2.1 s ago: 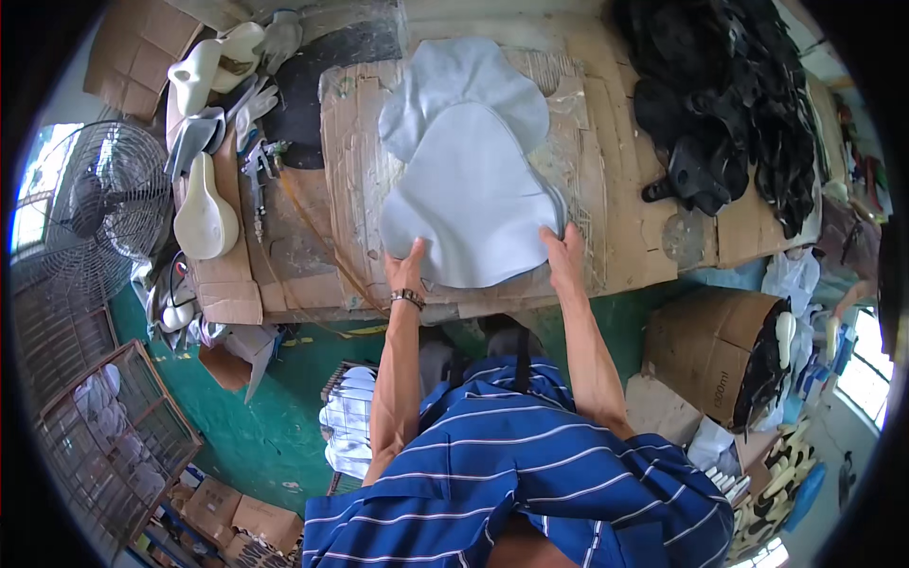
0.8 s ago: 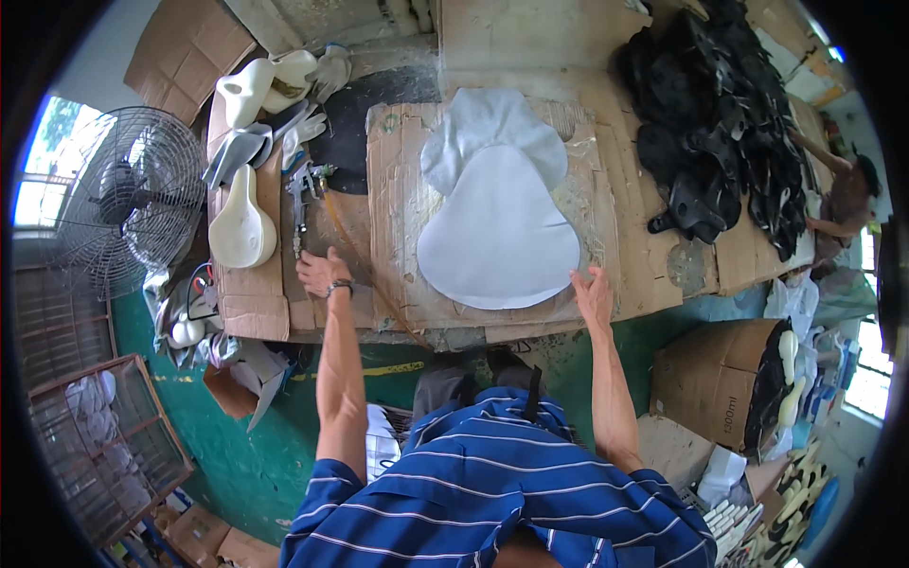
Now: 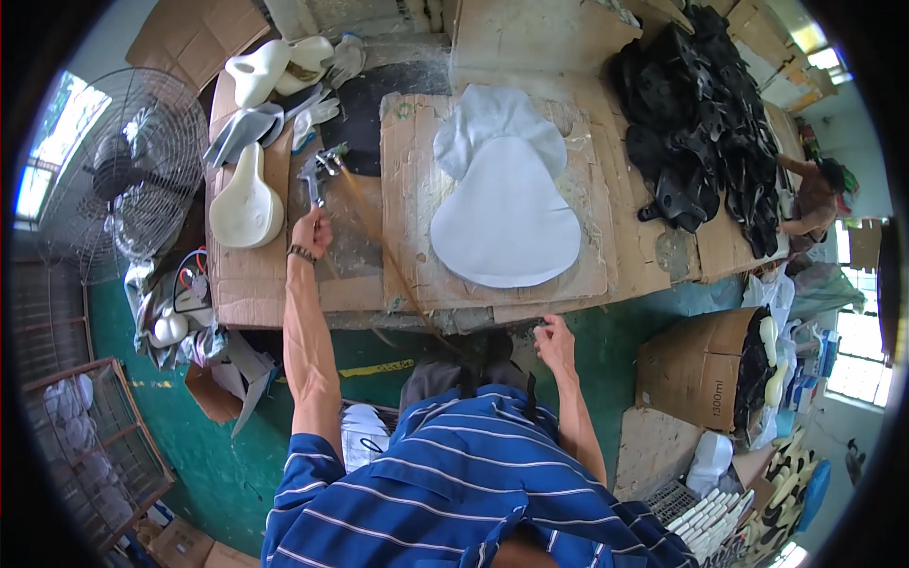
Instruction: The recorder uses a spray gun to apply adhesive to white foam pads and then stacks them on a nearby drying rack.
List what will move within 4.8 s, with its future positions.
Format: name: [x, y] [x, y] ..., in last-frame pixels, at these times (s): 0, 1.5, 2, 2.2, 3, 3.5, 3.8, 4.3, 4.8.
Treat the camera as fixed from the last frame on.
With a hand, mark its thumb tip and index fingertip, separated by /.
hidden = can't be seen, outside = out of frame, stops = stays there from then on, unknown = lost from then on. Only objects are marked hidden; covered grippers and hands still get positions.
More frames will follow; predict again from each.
metal spray gun: [315, 176] [693, 434] [690, 432] [683, 428] [675, 436] [704, 413] [696, 397] [684, 405] [628, 414]
left hand: [317, 204]/[323, 215] [506, 296]/[510, 294] [504, 297]/[509, 295] [496, 312]/[505, 309] [445, 353]/[455, 338] [498, 266]/[511, 243] [491, 266]/[509, 245] [426, 366]/[435, 348] [640, 466]/[664, 452]
right hand: [538, 329]/[546, 316] [668, 446]/[690, 411] [661, 442]/[685, 405] [661, 438]/[682, 399] [655, 451]/[666, 414] [681, 426]/[695, 393] [674, 410]/[687, 374] [660, 418]/[679, 379] [613, 438]/[626, 394]

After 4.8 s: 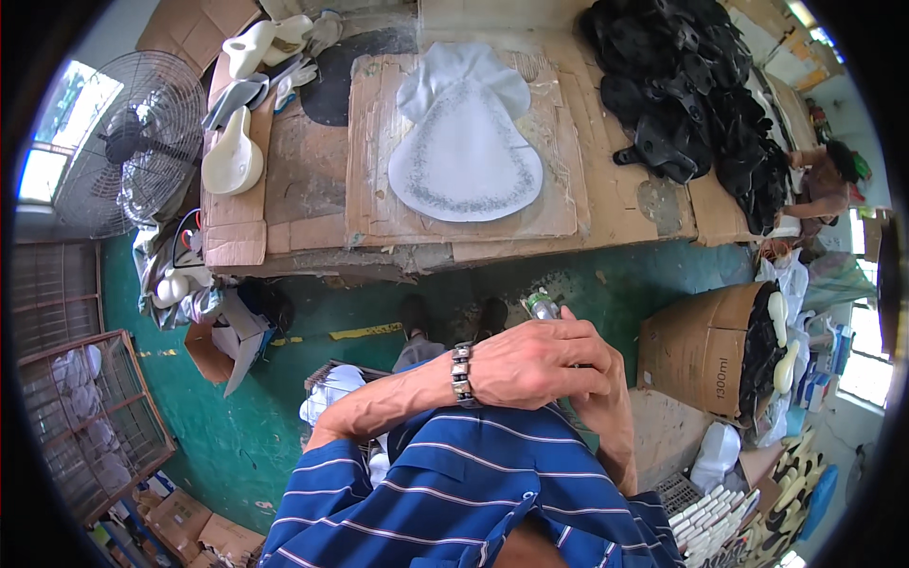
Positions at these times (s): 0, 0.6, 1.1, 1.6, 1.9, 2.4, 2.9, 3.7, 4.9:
metal spray gun: [544, 312] [599, 361] [609, 358] [575, 365] [617, 340] [596, 364] [622, 390] [654, 360] [459, 352]
white saddle-shaped foam pad: [464, 156] [464, 156] [464, 156] [464, 156] [464, 156] [464, 156] [464, 156] [477, 156] [376, 462]
left hand: [579, 400]/[608, 381] [486, 316]/[503, 288] [403, 312]/[405, 304] [413, 298]/[416, 289] [420, 280]/[423, 272] [394, 203]/[392, 193] [405, 204]/[395, 193] [414, 178]/[416, 174] [383, 480]/[372, 472]
right hand: [553, 367]/[564, 309] [592, 380]/[606, 336] [593, 381]/[613, 340] [568, 387]/[582, 340] [601, 357]/[623, 318] [581, 387]/[605, 340] [617, 407]/[636, 363] [648, 377]/[659, 337] [472, 367]/[451, 347]

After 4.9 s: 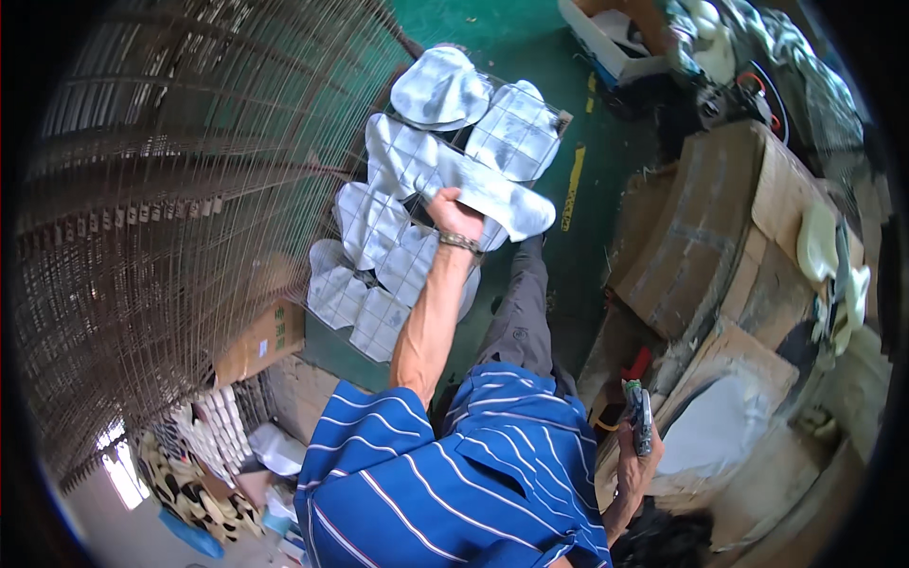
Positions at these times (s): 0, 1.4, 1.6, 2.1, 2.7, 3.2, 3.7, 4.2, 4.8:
metal spray gun: [639, 416] [612, 546] [606, 526] [607, 535] [632, 527] [634, 542] [600, 537] [621, 544] [606, 552]
left hand: [455, 188]/[466, 173] [549, 218]/[545, 223] [598, 223]/[598, 221] [596, 241]/[595, 237] [609, 249]/[606, 245] [597, 233]/[594, 227] [613, 249]/[612, 247] [600, 237]/[598, 235] [679, 313]/[683, 310]
right hand: [626, 427]/[640, 403] [606, 541]/[617, 546] [597, 523]/[614, 528] [602, 530]/[614, 536] [623, 524]/[643, 527] [632, 537]/[639, 544] [591, 535]/[608, 540] [613, 540]/[630, 545] [600, 550]/[614, 553]

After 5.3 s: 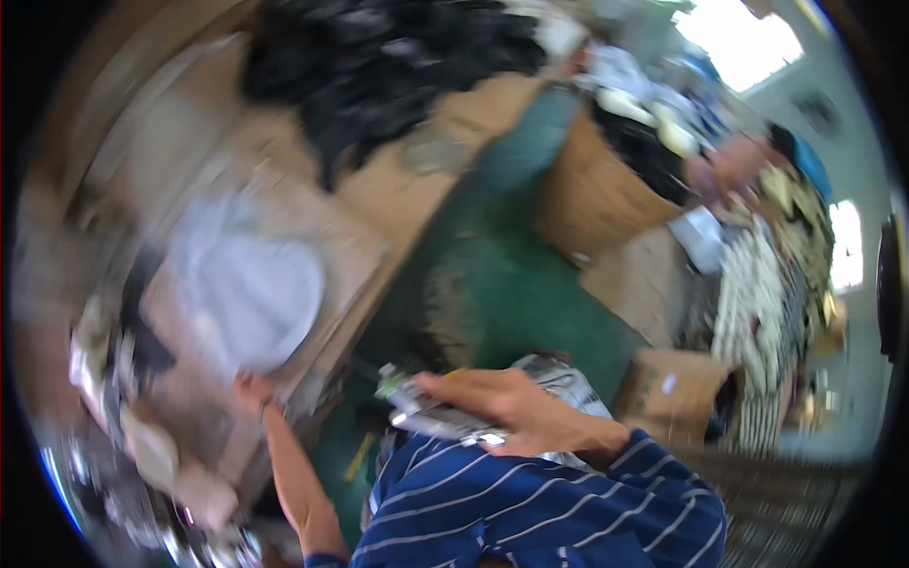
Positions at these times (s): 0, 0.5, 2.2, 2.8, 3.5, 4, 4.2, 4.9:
metal spray gun: [433, 410] [501, 372] [397, 494] [406, 357] [324, 390] [369, 404] [395, 376] [443, 396]
white saddle-shaped foam pad: [256, 301] [268, 288] [547, 483] stops
left hand: [245, 369]/[243, 365] [249, 360]/[237, 362] [522, 465]/[526, 451] [396, 459]/[393, 459] [382, 425]/[380, 419] [348, 451]/[348, 447] [354, 474]/[354, 474] [363, 463]/[362, 459]
right hand: [481, 447]/[423, 374] [525, 408]/[494, 346] [412, 491]/[399, 488] [426, 371]/[410, 364] [343, 387]/[338, 378] [380, 420]/[350, 390] [400, 404]/[378, 361] [455, 411]/[426, 372]

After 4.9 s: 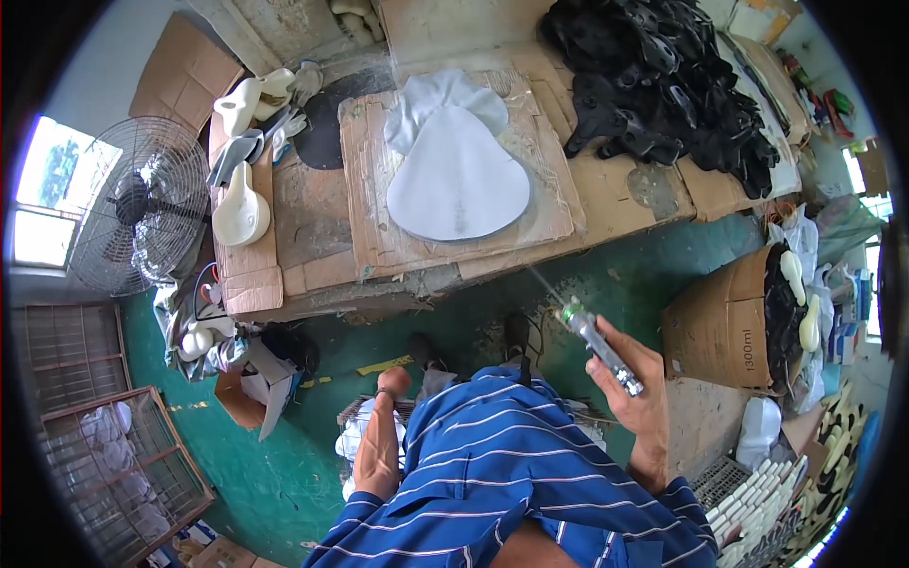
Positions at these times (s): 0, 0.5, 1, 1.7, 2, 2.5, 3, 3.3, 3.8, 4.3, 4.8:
metal spray gun: [596, 344] [628, 340] [585, 283] [602, 328] [597, 358] [624, 365] [629, 367] [628, 373] [573, 431] [581, 486] [527, 516]
white saddle-shaped foam pad: [457, 177] [457, 177] [457, 177] [457, 177] [457, 177] [457, 177] [458, 181] [454, 178] [575, 175] [646, 450] [608, 539]
left hand: [402, 370]/[402, 367] [400, 365]/[401, 363] [399, 367]/[397, 364] [403, 361]/[403, 358] [408, 355]/[408, 351] [393, 251]/[388, 243] [400, 231]/[388, 221] [398, 219]/[390, 213] [523, 150]/[543, 137] [642, 403]/[651, 398] [603, 502]/[607, 502]
right hand: [591, 362]/[602, 317] [620, 358]/[630, 316] [577, 304]/[589, 258] [600, 342]/[612, 296] [598, 376]/[601, 327] [617, 381]/[630, 342] [621, 389]/[631, 346] [614, 391]/[634, 351] [549, 440]/[600, 420] [568, 484]/[594, 488] [528, 512]/[528, 518]

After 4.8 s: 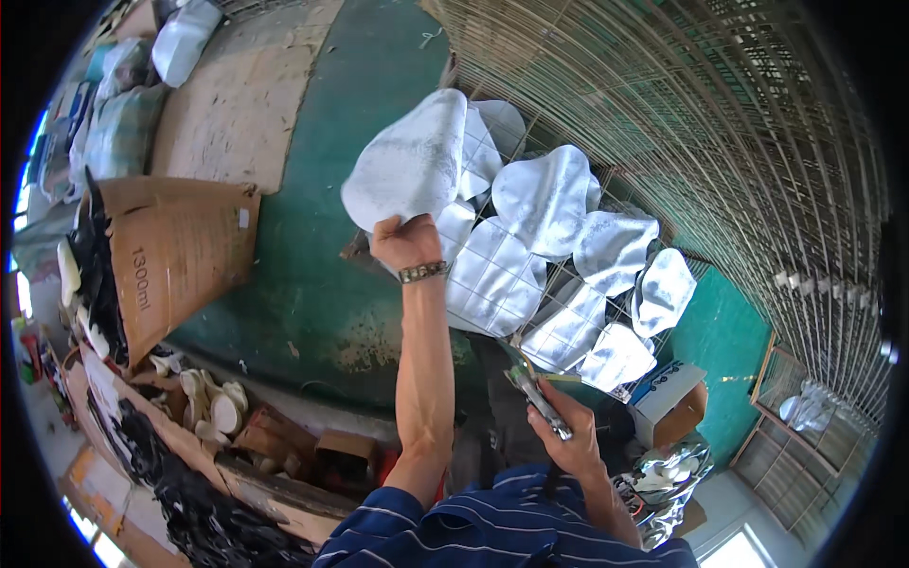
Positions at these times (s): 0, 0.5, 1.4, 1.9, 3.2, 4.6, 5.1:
metal spray gun: [538, 400] [476, 435] outside outside outside outside outside
left hand: [390, 218]/[382, 189] [437, 313]/[429, 303] [548, 439]/[551, 436] [510, 475]/[509, 469] [520, 463]/[520, 457] [482, 538]/[482, 538] [475, 547]/[477, 550]
right hand: [532, 417]/[539, 381] [481, 456]/[470, 416] outside outside outside outside outside

